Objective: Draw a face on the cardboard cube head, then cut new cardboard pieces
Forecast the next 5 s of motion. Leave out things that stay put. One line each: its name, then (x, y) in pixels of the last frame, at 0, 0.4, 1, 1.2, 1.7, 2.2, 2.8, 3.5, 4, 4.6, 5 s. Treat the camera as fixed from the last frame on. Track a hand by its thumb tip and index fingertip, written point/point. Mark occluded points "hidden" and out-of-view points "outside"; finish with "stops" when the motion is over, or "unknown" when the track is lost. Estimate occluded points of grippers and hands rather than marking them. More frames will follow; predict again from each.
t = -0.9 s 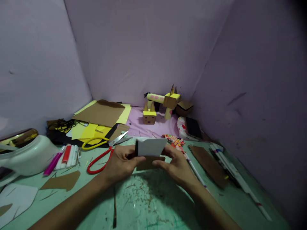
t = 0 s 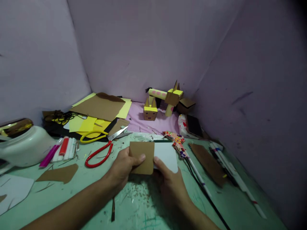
folded brown and white cardboard piece: (153, 158) (138, 182) (144, 180) (144, 179) (145, 176) (144, 169) (142, 162) (142, 156) (143, 155) (142, 157) (140, 163)
left hand: (147, 155)/(142, 147) (135, 169)/(139, 160) (125, 197)/(143, 185) (128, 194)/(143, 184) (128, 191)/(143, 174) (125, 190)/(143, 176) (135, 179)/(139, 182) (135, 167)/(132, 173) (138, 167)/(129, 175) (134, 155)/(132, 155) unknown
right hand: (156, 154)/(155, 148) (167, 185)/(157, 178) (158, 190)/(146, 184) (160, 194)/(146, 182) (163, 189)/(146, 179) (160, 184)/(145, 178) (148, 174)/(148, 177) (145, 163)/(149, 165) (146, 163)/(148, 166) (153, 170)/(149, 170) (151, 173)/(150, 174)

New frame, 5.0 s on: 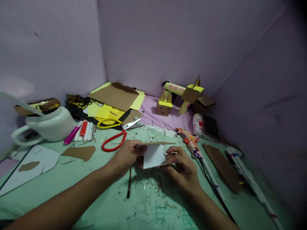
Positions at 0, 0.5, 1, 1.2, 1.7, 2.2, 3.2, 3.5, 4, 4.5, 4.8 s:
folded brown and white cardboard piece: (154, 155) (160, 152) (162, 154) (161, 155) (162, 154) (161, 157) (185, 149) (186, 144) (187, 143) (183, 145) (174, 157)
right hand: (165, 165)/(165, 166) (163, 158)/(173, 160) (163, 158)/(161, 151) (161, 158)/(159, 152) (164, 154)/(160, 156) (165, 156)/(164, 160) (176, 151)/(171, 148) (176, 149)/(166, 142) (176, 148)/(166, 143) (173, 151)/(166, 153) (169, 155)/(164, 167)

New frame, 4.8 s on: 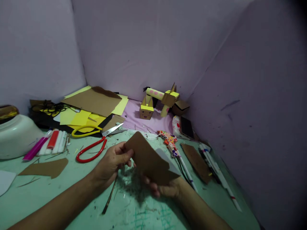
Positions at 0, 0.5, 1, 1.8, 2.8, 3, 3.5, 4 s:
folded brown and white cardboard piece: (152, 160) (145, 141) (147, 158) (139, 164) (140, 162) (152, 150) (154, 152) (142, 152)
left hand: (138, 152)/(136, 150) (128, 154)/(133, 151) (136, 161)/(140, 165) (137, 142)/(133, 157) (140, 146)/(139, 157) (141, 155)/(139, 158) (141, 167)/(138, 172) (136, 156)/(129, 166)
right hand: (147, 158)/(143, 171) (166, 144)/(152, 143) (167, 153)/(147, 146) (138, 175)/(137, 165) (134, 174)/(138, 165) (145, 161)/(147, 154) (144, 161)/(150, 155) (148, 160)/(155, 161)

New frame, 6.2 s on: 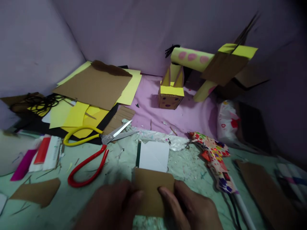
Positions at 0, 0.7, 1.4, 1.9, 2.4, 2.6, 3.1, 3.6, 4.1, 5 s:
folded brown and white cardboard piece: (153, 178) (153, 179) (150, 190) (179, 225) outside outside (220, 218) outside (236, 226) (246, 209)
scissors with red and yellow handles: (97, 144) (97, 144) (97, 144) (97, 144) (97, 144) (97, 144) (97, 144) (95, 144) (94, 144) (116, 197)
left hand: (137, 189)/(131, 209) (140, 190)/(133, 191) (145, 207)/(138, 186) outside/(151, 214) outside outside (133, 200)/(128, 201) unknown
right hand: (165, 189)/(168, 202) (163, 193)/(169, 202) (162, 192)/(160, 183) outside/(158, 209) outside/(172, 198) outside/(177, 204) outside/(201, 188) outside/(226, 213) outside/(222, 206) (247, 215)/(226, 179)

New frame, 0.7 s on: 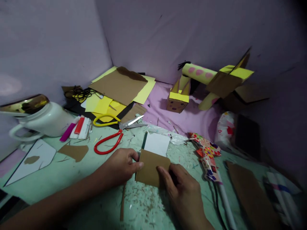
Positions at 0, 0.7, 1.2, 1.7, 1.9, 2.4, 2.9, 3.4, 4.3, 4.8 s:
folded brown and white cardboard piece: (154, 159) (151, 164) (169, 176) (189, 179) (184, 179) (197, 179) (204, 185) (206, 182) (216, 178) (211, 179)
scissors with red and yellow handles: (115, 129) (115, 129) (115, 129) (115, 129) (115, 129) (115, 129) (114, 128) (114, 127) (130, 157) (149, 174)
left hand: (144, 164)/(138, 165) (148, 167)/(143, 159) (161, 176)/(152, 169) (164, 188)/(145, 199) (156, 183)/(139, 194) (143, 156)/(137, 161) unknown
right hand: (161, 168)/(164, 178) (160, 169)/(159, 165) (162, 185)/(156, 173) (178, 187)/(167, 166) (184, 184)/(170, 167) (196, 182)/(188, 164) (210, 194)/(202, 177) (209, 189)/(200, 175) (214, 177)/(208, 161) (207, 179)/(203, 161)

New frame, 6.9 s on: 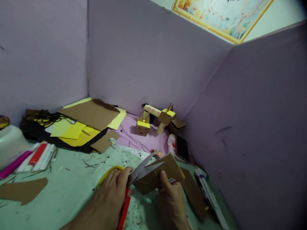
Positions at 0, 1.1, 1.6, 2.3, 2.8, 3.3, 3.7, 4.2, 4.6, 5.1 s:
folded brown and white cardboard piece: (153, 176) (157, 181) (157, 179) (161, 189) (138, 186) (145, 194) (143, 186) (138, 180) (133, 200) (132, 190)
scissors with red and yellow handles: (128, 183) (129, 187) (129, 185) (90, 151) stops
left hand: (122, 189)/(132, 170) (113, 191)/(131, 175) (124, 185)/(134, 177) (113, 149)/(108, 161) (138, 186)/(135, 179) (139, 195)/(134, 197) (137, 187)/(137, 186) (119, 196)/(128, 183) (111, 210)/(124, 212) (106, 213)/(116, 216)

